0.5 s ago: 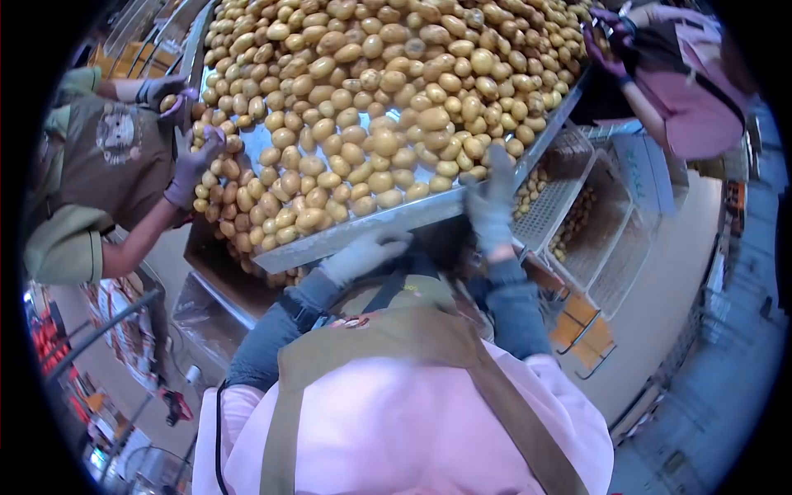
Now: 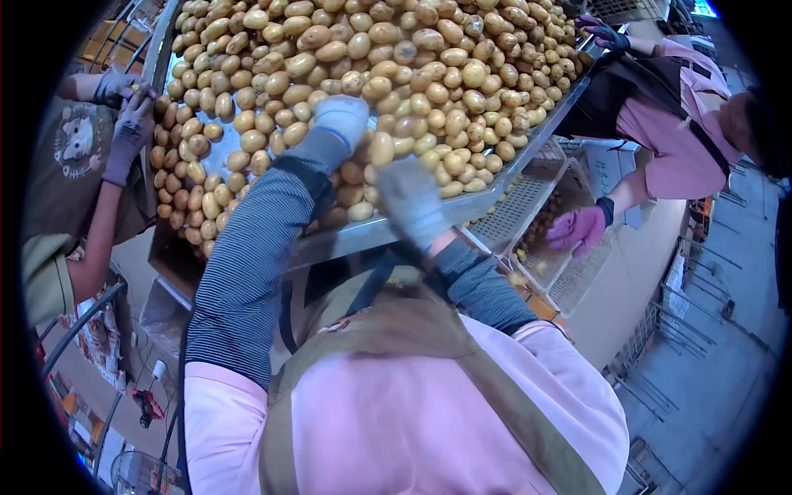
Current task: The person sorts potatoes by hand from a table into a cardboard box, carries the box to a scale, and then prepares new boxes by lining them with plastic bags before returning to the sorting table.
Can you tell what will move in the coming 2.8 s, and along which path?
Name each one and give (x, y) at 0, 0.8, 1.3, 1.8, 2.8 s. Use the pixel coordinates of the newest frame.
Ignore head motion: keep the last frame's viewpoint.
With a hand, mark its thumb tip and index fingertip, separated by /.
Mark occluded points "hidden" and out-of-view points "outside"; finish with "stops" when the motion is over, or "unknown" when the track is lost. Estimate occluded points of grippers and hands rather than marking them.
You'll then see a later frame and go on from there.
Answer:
handful of small yellow potatoes: hidden hidden (460, 244) (482, 296) hidden
left hand: (360, 121)/(356, 119) (352, 142)/(359, 140) (483, 137)/(490, 127) (374, 246)/(378, 232) (337, 145)/(334, 127)
right hand: (383, 183)/(385, 179) (394, 130)/(393, 124) (449, 235)/(452, 225) (493, 278)/(478, 274) (358, 162)/(355, 142)

